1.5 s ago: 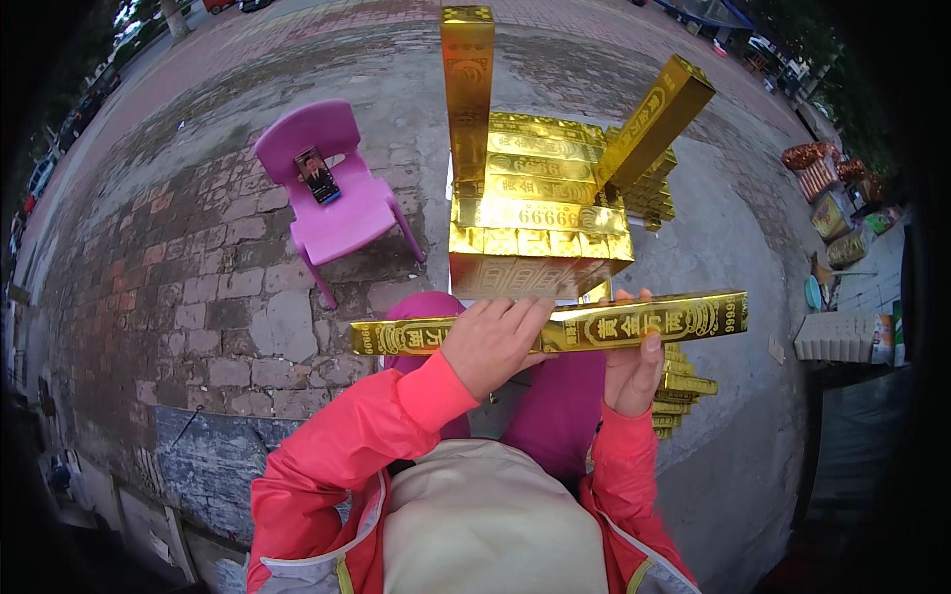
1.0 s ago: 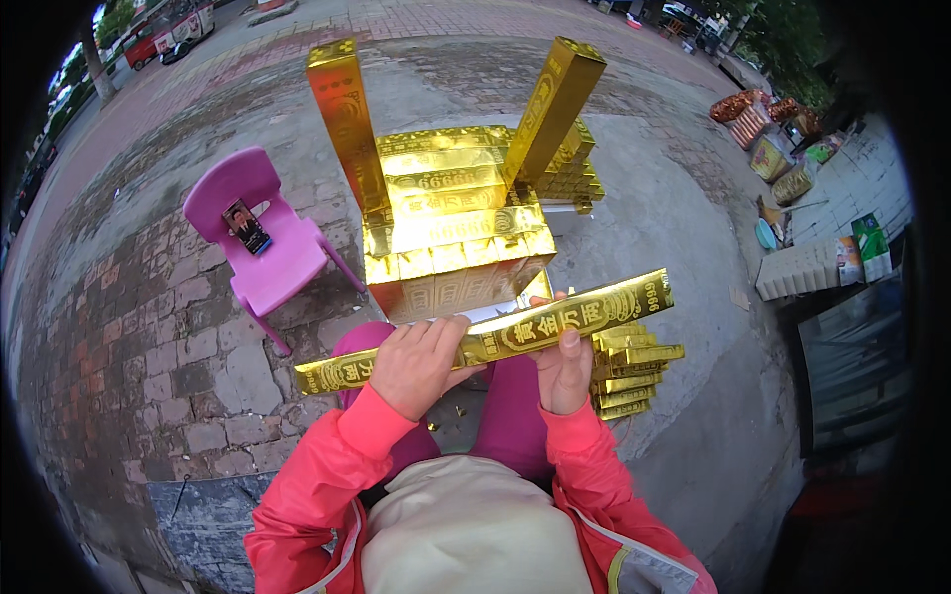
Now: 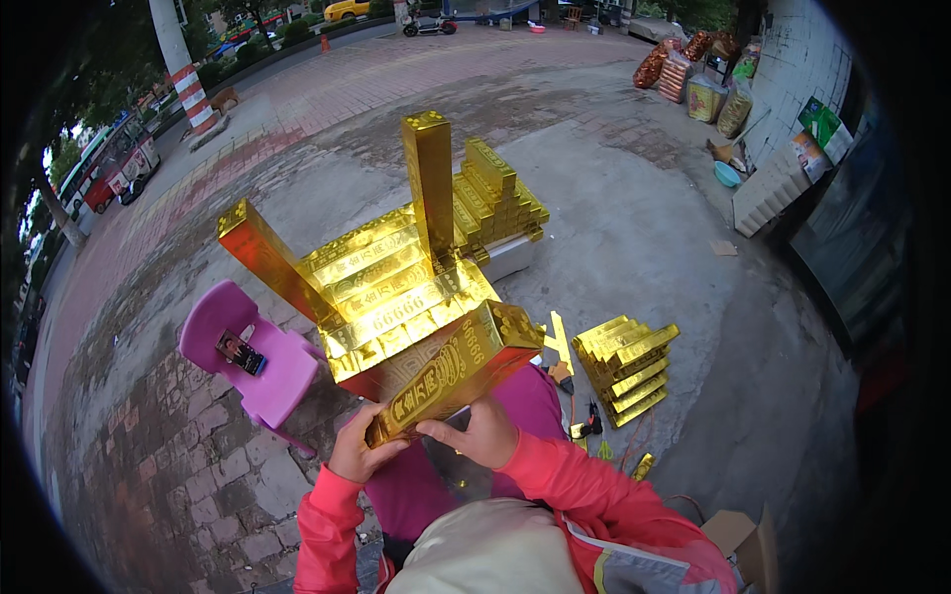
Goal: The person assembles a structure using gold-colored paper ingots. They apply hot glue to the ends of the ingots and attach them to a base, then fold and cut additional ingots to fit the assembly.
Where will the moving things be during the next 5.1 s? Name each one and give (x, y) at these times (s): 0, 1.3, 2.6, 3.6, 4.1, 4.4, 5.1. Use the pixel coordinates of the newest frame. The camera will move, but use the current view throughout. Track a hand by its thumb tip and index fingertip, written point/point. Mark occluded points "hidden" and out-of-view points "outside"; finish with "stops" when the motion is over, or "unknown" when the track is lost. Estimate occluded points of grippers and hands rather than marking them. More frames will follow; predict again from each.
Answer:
gold paper ingot: (453, 371) (526, 380) (439, 408) (441, 399) (446, 405) (446, 407) (444, 417)
left hand: (410, 444)/(392, 406) (547, 476)/(518, 434) (451, 427)/(427, 391) (448, 417)/(431, 400) (456, 422)/(432, 391) (456, 425)/(427, 390) (453, 438)/(419, 401)
right hand: (422, 431)/(427, 391) (551, 340)/(505, 348) (457, 415)/(444, 402) (453, 401)/(449, 382) (451, 405)/(448, 386) (454, 402)/(448, 387) (467, 416)/(450, 390)

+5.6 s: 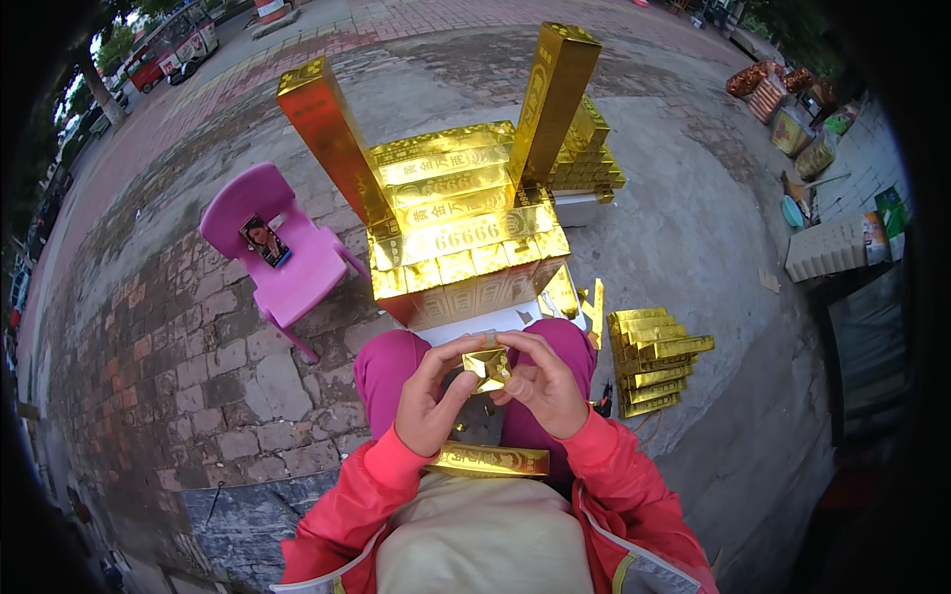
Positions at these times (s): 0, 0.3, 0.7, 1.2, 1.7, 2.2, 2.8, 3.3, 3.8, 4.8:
gold paper ingot: (486, 368) (485, 368) (494, 370) (471, 378) (478, 378) (486, 348) (482, 352) (479, 373) (489, 375) (493, 380)
left hand: (474, 379)/(475, 342) (473, 379)/(474, 338) (476, 389)/(472, 334) (473, 399)/(469, 346) (474, 407)/(464, 345) (475, 395)/(472, 344) (477, 390)/(471, 346) (481, 402)/(465, 340) (488, 410)/(474, 345) (493, 408)/(478, 355)
right hand: (505, 380)/(502, 337) (499, 386)/(500, 338) (514, 371)/(498, 344) (488, 397)/(481, 355) (491, 408)/(494, 347) (485, 404)/(488, 348) (485, 401)/(484, 349) (495, 398)/(497, 339) (491, 374)/(494, 351) (500, 377)/(501, 359)

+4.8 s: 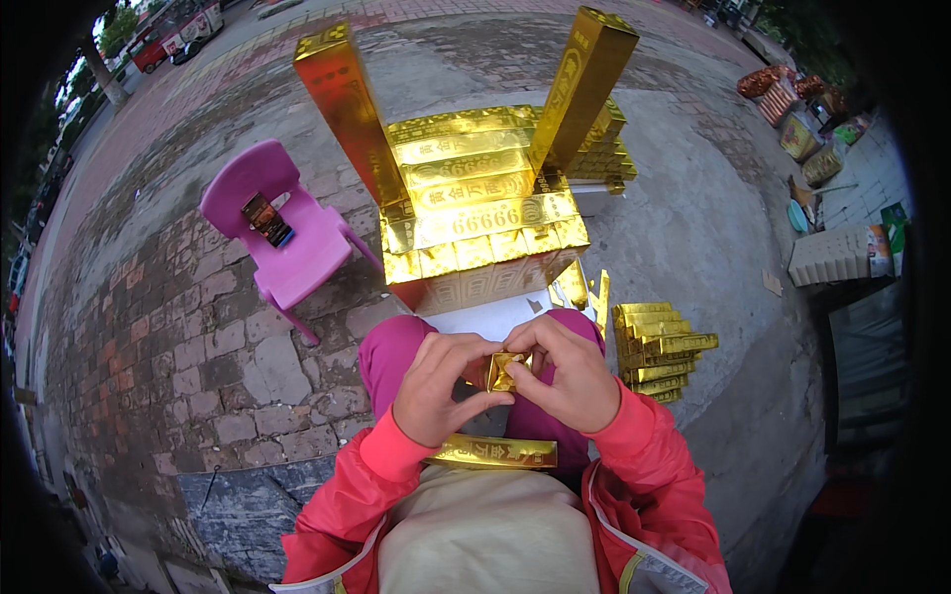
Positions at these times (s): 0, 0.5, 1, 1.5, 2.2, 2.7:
gold paper ingot: (508, 371) (498, 353) (497, 342) (495, 342) (488, 337) (488, 338)
left hand: (506, 399)/(495, 345) (500, 383)/(474, 333) (495, 368)/(473, 323) (494, 368)/(481, 322) (480, 349)/(473, 316) (462, 339)/(452, 303)
right hand: (514, 368)/(517, 350) (517, 378)/(509, 343) (525, 342)/(511, 322) (517, 360)/(507, 322) (506, 355)/(502, 313) (504, 367)/(502, 316)

